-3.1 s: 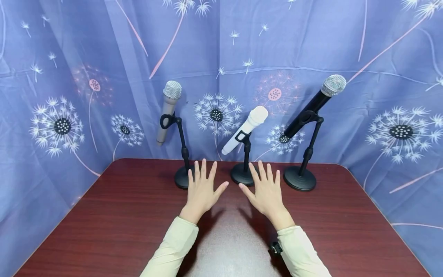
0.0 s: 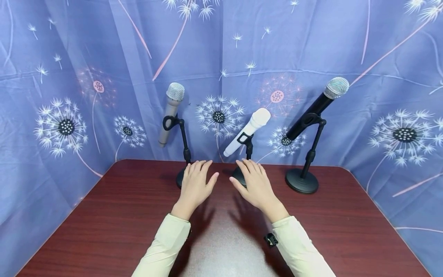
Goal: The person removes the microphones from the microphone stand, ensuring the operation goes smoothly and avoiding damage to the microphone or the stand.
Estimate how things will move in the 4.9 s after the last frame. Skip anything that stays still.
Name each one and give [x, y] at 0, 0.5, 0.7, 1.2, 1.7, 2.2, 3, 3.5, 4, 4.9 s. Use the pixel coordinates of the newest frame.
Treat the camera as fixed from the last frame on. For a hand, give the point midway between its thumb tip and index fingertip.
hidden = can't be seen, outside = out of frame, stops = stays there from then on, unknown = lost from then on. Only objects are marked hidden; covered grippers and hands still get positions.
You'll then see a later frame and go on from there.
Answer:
left hand: [216, 167] [212, 166] [210, 165] [204, 160] [193, 152] [185, 147] [174, 136] [169, 127] [168, 110] [175, 107]
right hand: [236, 170] [232, 169] [230, 168] [225, 164] [219, 158] [212, 153] [199, 146] [194, 144] [189, 143] [188, 150]

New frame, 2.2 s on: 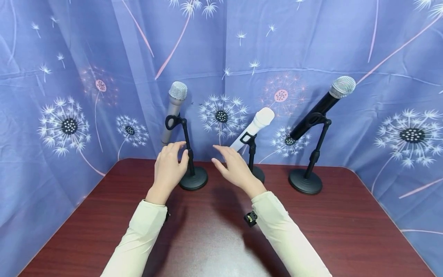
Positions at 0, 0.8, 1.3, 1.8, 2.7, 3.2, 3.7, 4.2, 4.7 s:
silver microphone: [173, 113] [173, 113] [173, 113] [173, 113] [174, 112] [174, 113] [179, 113] [183, 110] [191, 112]
black microphone stand with ring clip: [190, 154] [190, 154] [190, 154] [190, 154] [190, 153] [191, 153] [195, 154] [199, 154] [208, 156]
left hand: [188, 147] [177, 136] [171, 127] [171, 109] [178, 106] [181, 107] [185, 107] [189, 105] [197, 106]
right hand: [215, 153] [202, 146] [197, 144] [192, 143] [190, 149] [190, 151] [194, 152] [198, 153] [206, 155]

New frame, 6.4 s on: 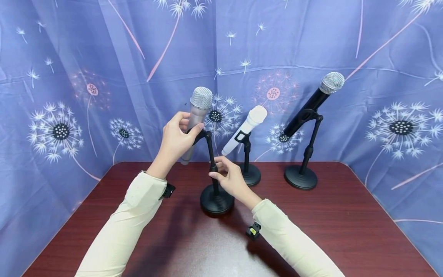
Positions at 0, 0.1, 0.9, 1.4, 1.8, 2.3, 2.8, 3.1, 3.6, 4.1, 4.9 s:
silver microphone: [195, 124] [194, 124] [193, 124] [193, 125] [192, 124] [189, 125] [186, 126] [184, 126] [182, 127] [177, 134] [176, 154]
left hand: [200, 120] [200, 120] [198, 120] [198, 121] [196, 120] [192, 121] [187, 121] [184, 122] [181, 124] [178, 128] [176, 141]

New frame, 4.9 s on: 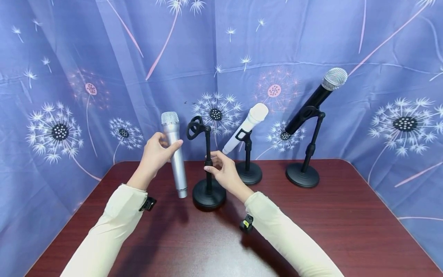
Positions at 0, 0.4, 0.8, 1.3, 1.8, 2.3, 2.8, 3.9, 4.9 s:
silver microphone: [176, 154] [176, 163] [177, 173] [177, 184] [178, 197] [179, 207] [178, 215] [178, 225] [178, 226]
black microphone stand with ring clip: [208, 163] [208, 161] [206, 160] [205, 158] [202, 156] [201, 154] [198, 154] [197, 152] [194, 153]
left hand: [176, 140] [177, 149] [180, 158] [181, 169] [183, 183] [186, 192] [185, 199] [186, 209] [185, 210]
right hand: [207, 162] [206, 161] [204, 159] [203, 157] [201, 155] [199, 153] [197, 152] [195, 151] [193, 152]

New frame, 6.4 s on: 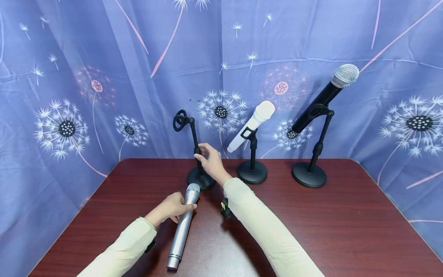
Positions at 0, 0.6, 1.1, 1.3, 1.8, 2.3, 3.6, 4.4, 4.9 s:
left hand: [191, 207] [184, 182] [177, 115] [186, 109] [191, 112] [192, 113] [193, 124] [194, 131] [194, 136]

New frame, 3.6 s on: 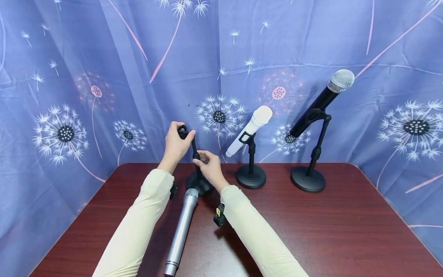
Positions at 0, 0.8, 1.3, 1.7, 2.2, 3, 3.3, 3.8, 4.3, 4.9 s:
left hand: [191, 128] [193, 136] [193, 140] [193, 140] [194, 139] [198, 139] [202, 141] [214, 145] [218, 151] [219, 153]
right hand: [196, 156] [196, 155] [197, 155] [206, 164] [223, 165] [255, 151] [261, 148] [256, 147] [252, 146] [252, 147]

